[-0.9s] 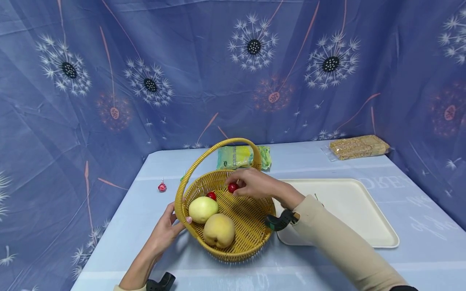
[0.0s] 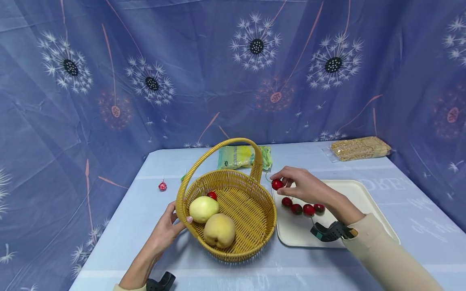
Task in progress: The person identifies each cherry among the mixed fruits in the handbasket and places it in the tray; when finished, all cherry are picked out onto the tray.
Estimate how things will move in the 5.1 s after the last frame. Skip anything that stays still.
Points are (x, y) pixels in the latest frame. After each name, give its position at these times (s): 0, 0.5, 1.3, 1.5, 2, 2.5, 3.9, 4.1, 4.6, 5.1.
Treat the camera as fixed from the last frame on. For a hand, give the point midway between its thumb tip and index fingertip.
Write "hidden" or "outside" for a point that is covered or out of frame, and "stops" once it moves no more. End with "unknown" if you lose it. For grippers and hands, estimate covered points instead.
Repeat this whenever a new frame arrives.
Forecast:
red cherry: (277, 184) (296, 192) (297, 197) stops
right hand: (275, 187) (295, 194) (299, 196) (297, 192) (275, 190) (244, 192) (212, 197) (212, 197) (209, 201) (213, 201)

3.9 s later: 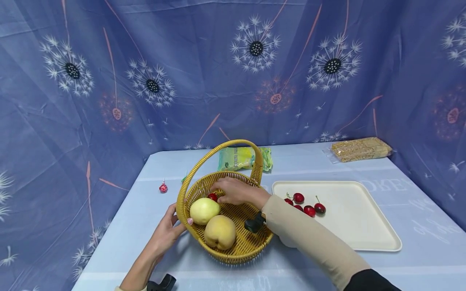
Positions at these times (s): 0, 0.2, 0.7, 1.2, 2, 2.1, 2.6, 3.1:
red cherry: (213, 197) (213, 197) (215, 198) (217, 198) (228, 186) (232, 185) (262, 189) (285, 208)
right hand: (213, 198) (212, 198) (210, 202) (214, 202) (223, 190) (228, 189) (260, 193) (284, 211)

